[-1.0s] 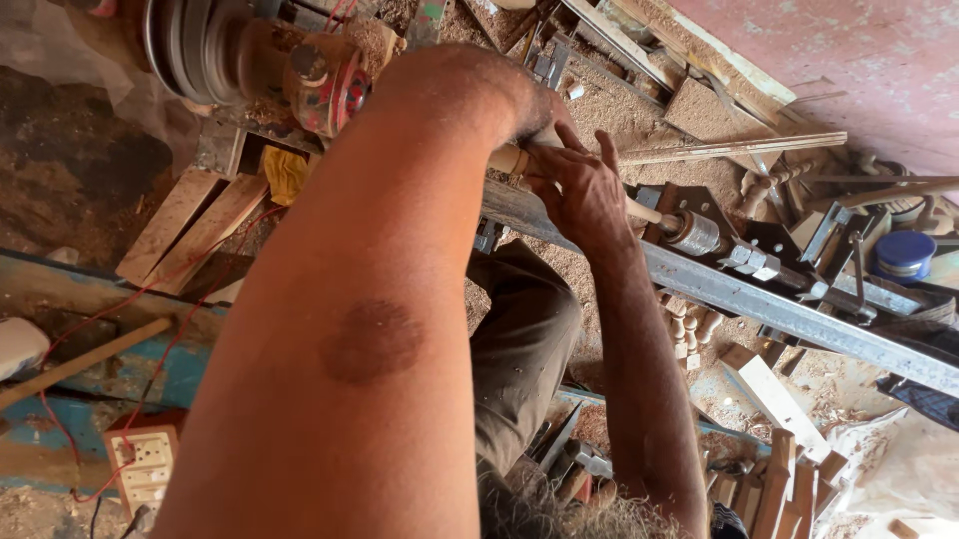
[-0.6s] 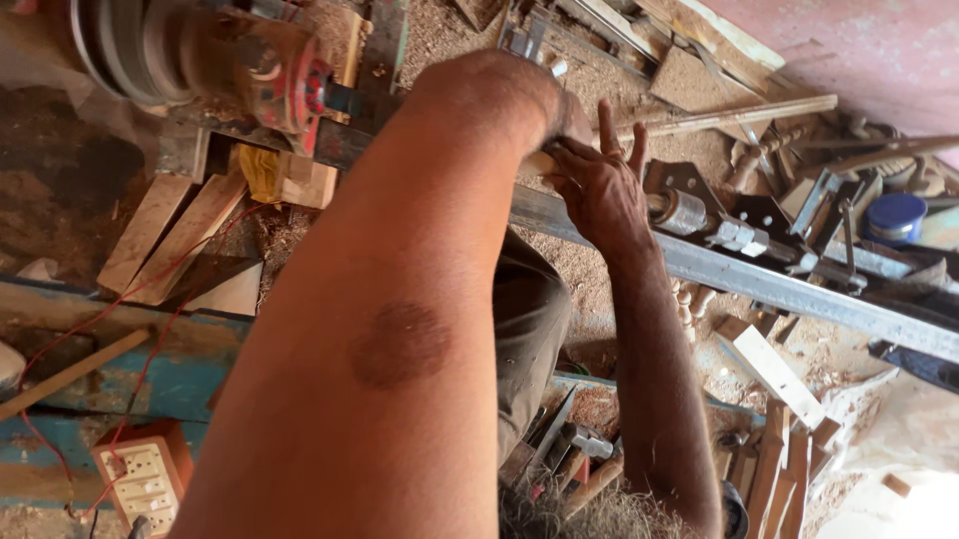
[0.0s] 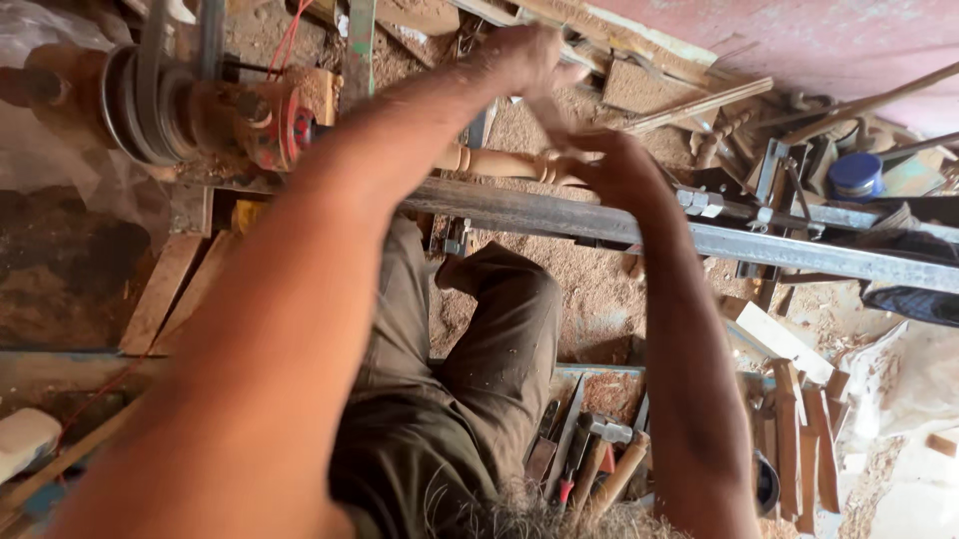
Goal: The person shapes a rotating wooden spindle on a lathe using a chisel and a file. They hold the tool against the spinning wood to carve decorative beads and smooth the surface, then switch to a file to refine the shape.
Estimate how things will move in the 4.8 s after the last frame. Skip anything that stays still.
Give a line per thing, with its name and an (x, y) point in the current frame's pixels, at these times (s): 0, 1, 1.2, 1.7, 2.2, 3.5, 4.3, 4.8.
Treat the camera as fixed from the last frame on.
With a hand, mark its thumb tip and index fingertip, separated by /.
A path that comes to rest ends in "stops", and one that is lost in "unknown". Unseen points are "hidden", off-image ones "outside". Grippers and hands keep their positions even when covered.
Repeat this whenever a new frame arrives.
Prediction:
brown sandpaper strip: (550, 118) (568, 164) (560, 160) (590, 166) (591, 150) (551, 156) (555, 151) (522, 160)
left hand: (589, 66)/(548, 75) (546, 154)/(537, 153) (535, 158)/(533, 155) (572, 167)/(573, 158) (555, 130)/(559, 119) (521, 133)/(527, 137) (549, 135)/(530, 135) (533, 139)/(512, 139)
right hand: (567, 171)/(558, 151) (569, 189)/(562, 164) (570, 185)/(561, 168) (594, 190)/(585, 174) (593, 179)/(607, 172) (556, 182)/(551, 164) (563, 185)/(555, 154) (513, 199)/(530, 155)

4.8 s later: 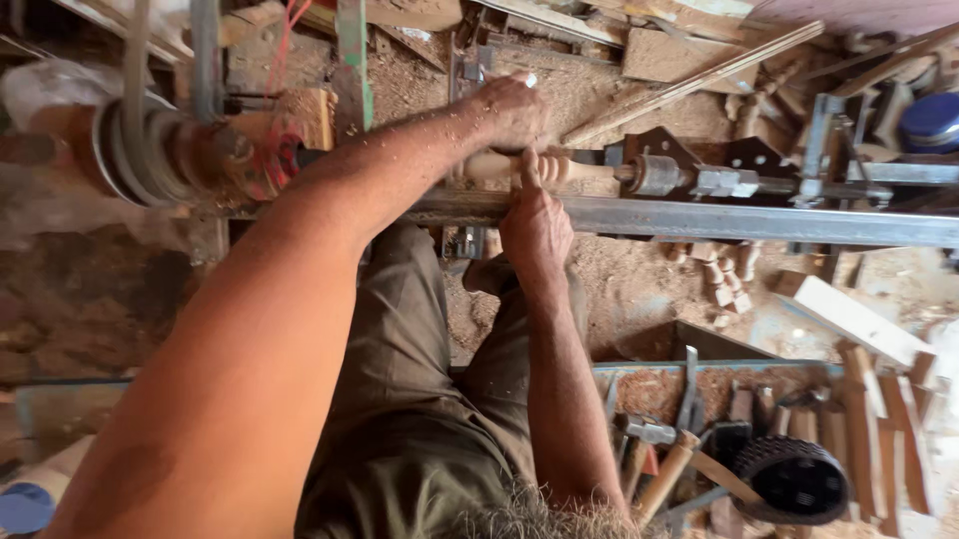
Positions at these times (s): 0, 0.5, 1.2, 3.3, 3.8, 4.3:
brown sandpaper strip: (529, 154) (492, 152) (505, 143) (539, 155) (662, 452) (632, 466)
left hand: (540, 130)/(517, 133) (511, 138)/(486, 132) (532, 142)/(511, 137) (567, 73)/(530, 75) (528, 166)/(498, 148) (502, 183)/(489, 170)
right hand: (521, 198)/(535, 149) (495, 182)/(505, 147) (511, 177)/(503, 174) (546, 204)/(554, 149) (652, 493)/(650, 482) (602, 527)/(605, 521)

